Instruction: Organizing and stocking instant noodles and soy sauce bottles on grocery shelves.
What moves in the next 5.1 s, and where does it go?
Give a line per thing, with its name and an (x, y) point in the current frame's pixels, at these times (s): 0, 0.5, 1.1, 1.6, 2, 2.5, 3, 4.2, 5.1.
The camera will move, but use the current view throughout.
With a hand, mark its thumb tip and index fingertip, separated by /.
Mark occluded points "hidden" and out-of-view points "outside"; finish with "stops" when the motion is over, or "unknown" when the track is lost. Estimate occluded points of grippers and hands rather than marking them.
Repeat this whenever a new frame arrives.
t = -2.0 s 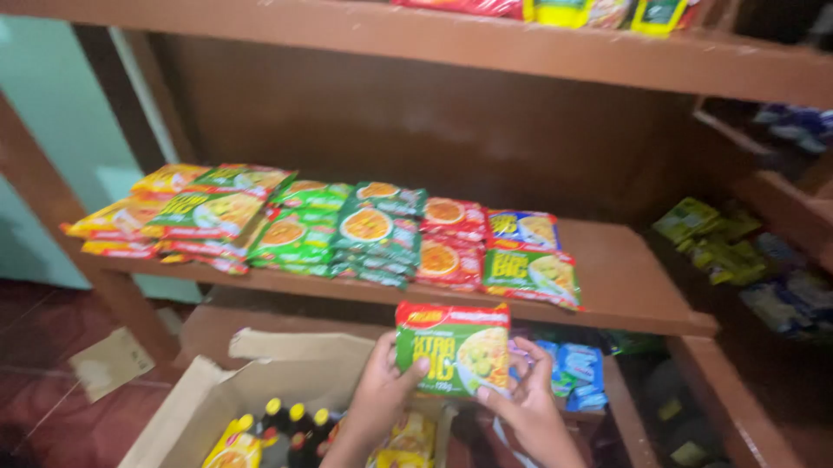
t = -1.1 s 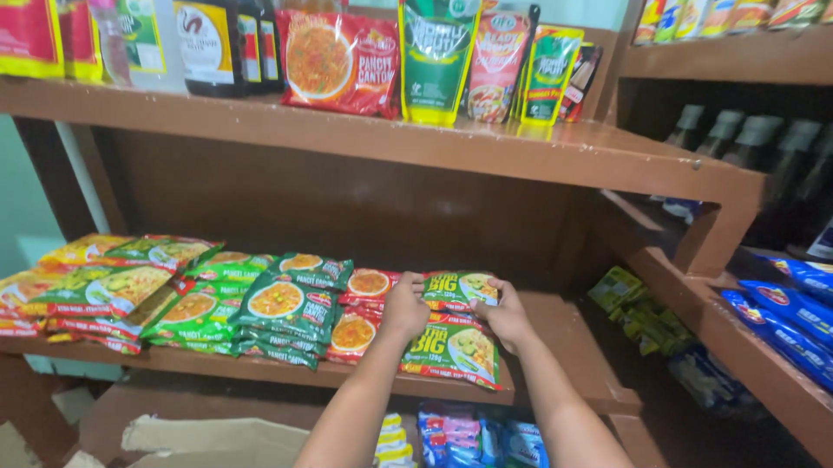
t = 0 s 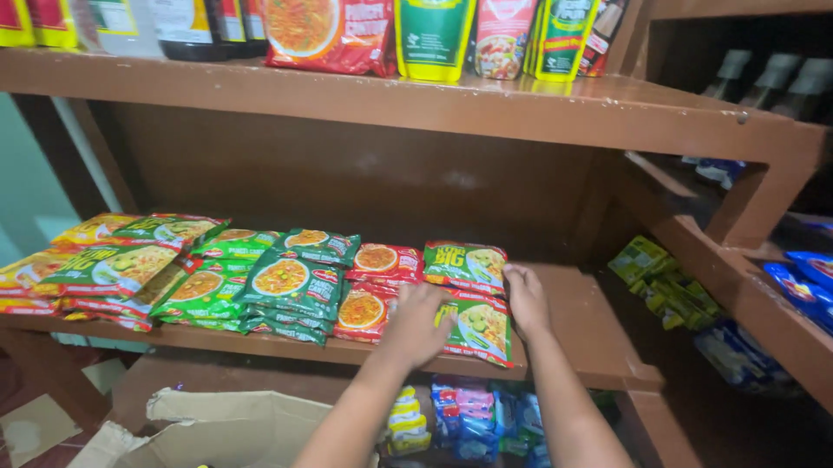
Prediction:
left hand: (454, 319)/(449, 299) (485, 355)/(468, 317) (488, 354)/(469, 317) (464, 374)/(464, 326) (353, 443)/(363, 403) outside outside outside outside
right hand: (510, 268)/(505, 268) (503, 286)/(504, 281) (505, 285)/(504, 279) (528, 283)/(528, 278) (573, 333)/(576, 333) (312, 461)/(311, 458) outside outside (299, 464)/(288, 467)

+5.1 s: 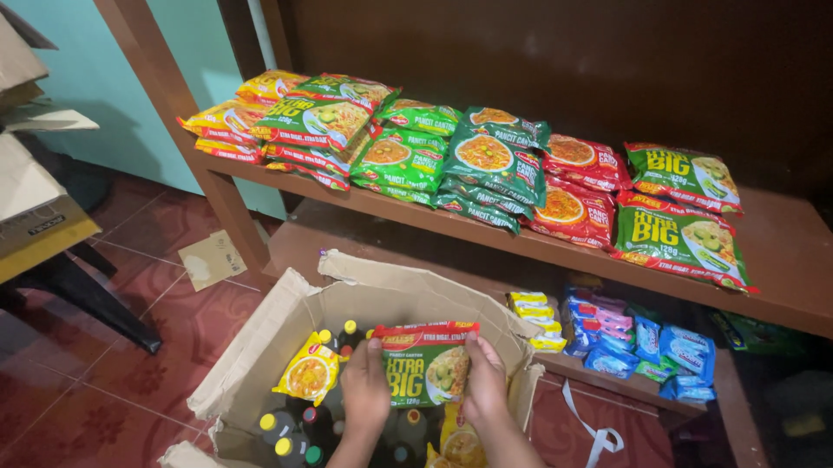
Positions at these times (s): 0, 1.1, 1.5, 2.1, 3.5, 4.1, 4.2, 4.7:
green Xtra Big noodle packet: (424, 365) (403, 374) (406, 374) (417, 363) (426, 345) (611, 245) (652, 229) (661, 207)
left hand: (373, 340)/(384, 350) (356, 335)/(368, 342) (362, 331)/(363, 337) (383, 354)/(380, 367) (374, 340)/(381, 350) (587, 269)/(557, 226) (638, 258)/(615, 211) (652, 233)/(644, 201)
right hand: (470, 335)/(457, 336) (440, 351)/(421, 358) (443, 349)/(433, 359) (460, 345)/(441, 352) (477, 329)/(457, 339) (669, 276)/(705, 247) (713, 256)/(752, 231) (720, 223)/(719, 210)

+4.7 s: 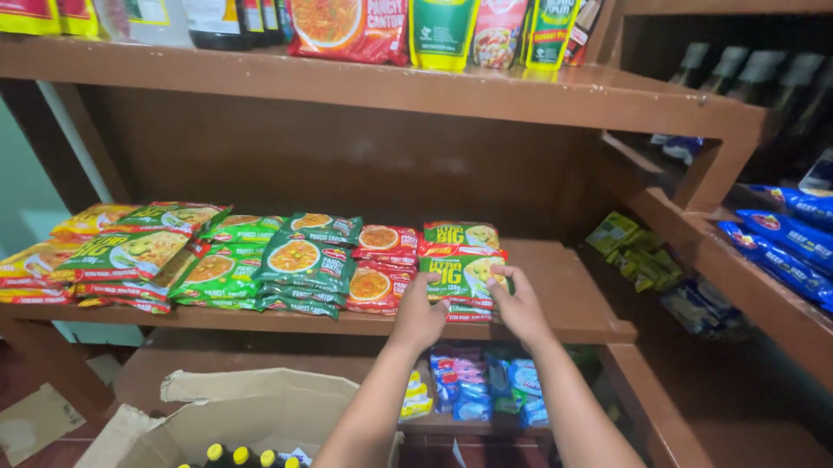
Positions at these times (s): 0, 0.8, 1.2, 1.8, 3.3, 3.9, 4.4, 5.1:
green Xtra Big noodle packet: (463, 276) (464, 284) (463, 295) stops
left hand: (445, 302)/(434, 278) (437, 313)/(424, 278) (314, 425)/(315, 410) outside outside outside outside outside
right hand: (489, 283)/(491, 273) (480, 306)/(498, 274) (437, 370)/(452, 350) (399, 349)/(418, 311) outside outside (345, 462)/outside outside

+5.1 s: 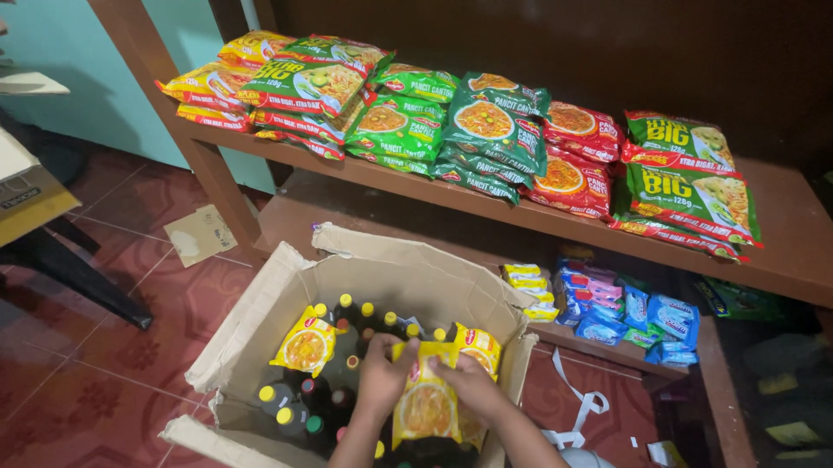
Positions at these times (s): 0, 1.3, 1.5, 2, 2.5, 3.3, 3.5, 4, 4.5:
yellow Pancit Canton noodle packet: (426, 395) (426, 357) (426, 353) (436, 349) (565, 319) (744, 244) (728, 217) (752, 202) (743, 186)
left hand: (416, 343)/(408, 352) (378, 336)/(373, 332) (378, 333)/(377, 334) (408, 342)/(423, 351) (550, 319)/(545, 309) outside (795, 318)/(798, 258) (781, 299)/(796, 219) (774, 311)/(788, 235)
right hand: (431, 362)/(422, 361) (464, 332)/(443, 334) (464, 330)/(443, 335) (475, 331)/(455, 332) (603, 330)/(631, 301) (813, 246)/outside (793, 221)/(808, 226) (812, 221)/outside (771, 215)/(795, 190)

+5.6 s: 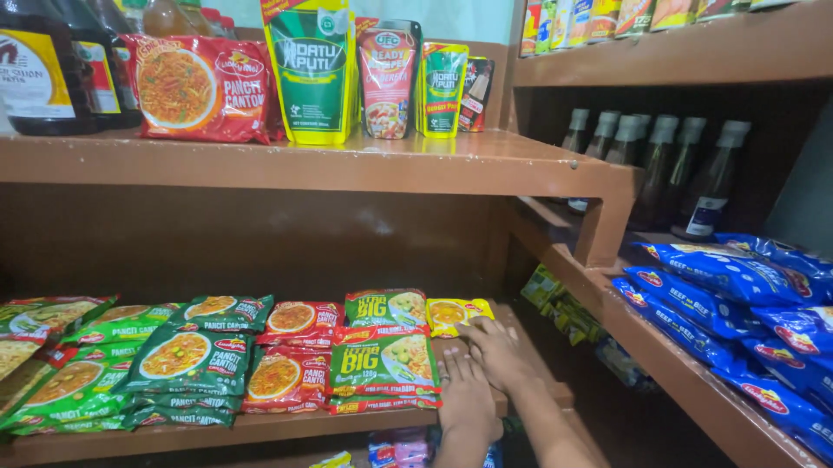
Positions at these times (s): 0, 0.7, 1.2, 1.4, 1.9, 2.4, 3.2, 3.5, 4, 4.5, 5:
left hand: (486, 418)/(465, 352) (486, 419)/(466, 355) outside outside outside outside outside outside outside unknown
right hand: (473, 349)/(459, 328) (472, 348)/(459, 323) (480, 340)/(487, 319) (508, 372)/(522, 364) outside outside outside outside outside outside unknown

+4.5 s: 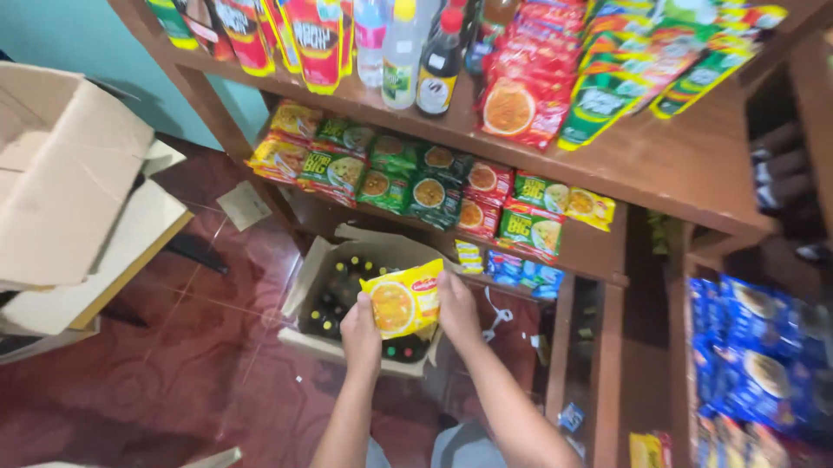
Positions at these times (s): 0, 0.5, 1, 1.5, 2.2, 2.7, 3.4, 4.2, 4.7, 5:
yellow Pancit Canton noodle packet: (405, 300) (413, 322) (392, 318) (392, 311) (411, 299) (427, 302) (460, 345) (495, 343) (570, 328) (617, 321)
left hand: (361, 293)/(382, 296) (356, 310)/(358, 325) (334, 305)/(333, 316) (318, 295)/(343, 308) (350, 287)/(366, 297) (360, 282)/(377, 298) (397, 315)/(417, 325) (454, 322)/(451, 312) (533, 309)/(522, 298) (587, 308)/(569, 297)
right hand: (444, 272)/(433, 275) (470, 295)/(463, 298) (452, 289)/(447, 291) (456, 287)/(441, 294) (477, 271)/(454, 274) (498, 280)/(472, 283) (528, 331)/(499, 328) (512, 368)/(526, 343) (597, 350)/(606, 333) (646, 341)/(647, 327)

